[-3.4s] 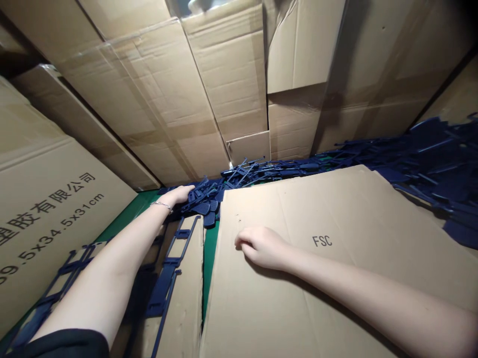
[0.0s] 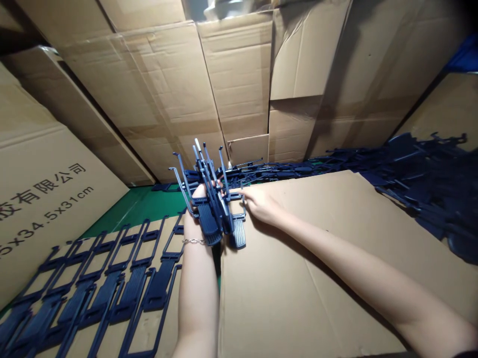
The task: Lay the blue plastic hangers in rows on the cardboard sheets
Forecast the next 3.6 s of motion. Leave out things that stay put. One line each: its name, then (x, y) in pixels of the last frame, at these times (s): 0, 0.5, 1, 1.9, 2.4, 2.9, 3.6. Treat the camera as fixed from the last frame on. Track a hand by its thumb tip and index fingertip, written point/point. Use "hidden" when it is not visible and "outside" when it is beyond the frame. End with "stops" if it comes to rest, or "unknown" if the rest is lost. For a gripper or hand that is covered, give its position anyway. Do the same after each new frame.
bunch of blue plastic hangers: (207, 197) (219, 197) (193, 188) (189, 190) (216, 193) (206, 183) (206, 181)
blue plastic hanger: hidden (238, 202) (280, 221) (264, 222) stops
blue plastic hanger: hidden hidden hidden hidden hidden (291, 189) (286, 212)
left hand: (220, 180)/(223, 185) (229, 182)/(232, 182) (205, 175)/(208, 171) (195, 176)/(199, 171) (228, 181)/(231, 174) (210, 179)/(211, 175) (208, 177)/(211, 176)
right hand: (244, 196)/(237, 197) (239, 184)/(244, 191) (261, 212)/(271, 216) (228, 230)/(230, 212) (236, 180)/(235, 188) (286, 177)/(286, 179) (288, 203)/(291, 208)

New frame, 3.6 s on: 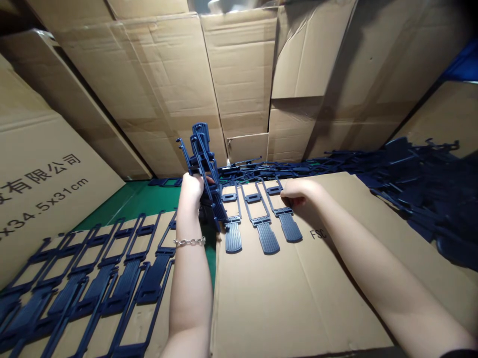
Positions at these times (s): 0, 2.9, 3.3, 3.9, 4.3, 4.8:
bunch of blue plastic hangers: (205, 177) (202, 181) (215, 183) (221, 186) (210, 190) (202, 182)
blue plastic hanger: hidden hidden hidden hidden (242, 161) (300, 165)
left hand: (207, 173)/(210, 172) (209, 168)/(207, 159) (227, 171)/(229, 163) (238, 176)/(242, 163) (231, 170)/(242, 169) (221, 166)/(230, 161)
right hand: (285, 202)/(288, 207) (303, 186)/(295, 181) (288, 175)/(285, 172) (245, 188)/(250, 190) (252, 173)/(259, 176) (309, 146)/(297, 144)

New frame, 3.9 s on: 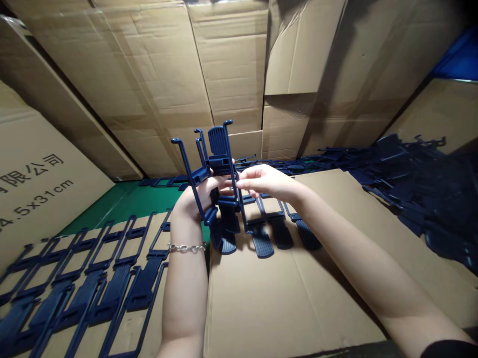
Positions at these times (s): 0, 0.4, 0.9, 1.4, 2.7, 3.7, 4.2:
bunch of blue plastic hangers: (213, 186) (202, 190) (193, 182) (194, 184) (199, 195) (212, 195) (219, 194)
blue plastic hanger: hidden (232, 160) (293, 163) (322, 195) (322, 208) stops
blue plastic hanger: hidden hidden hidden hidden (284, 161) (346, 202) hidden
left hand: (230, 176)/(234, 162) (223, 169)/(234, 169) (212, 166)/(222, 160) (215, 168)/(226, 162) (236, 184)/(246, 177) (213, 202)/(220, 173) (229, 201)/(245, 190)
right hand: (237, 188)/(243, 189) (244, 172)/(251, 175) (302, 143)/(290, 142) (312, 185)/(310, 163) (285, 154)/(291, 165) (327, 185)/(329, 191) (253, 221)/(245, 216)

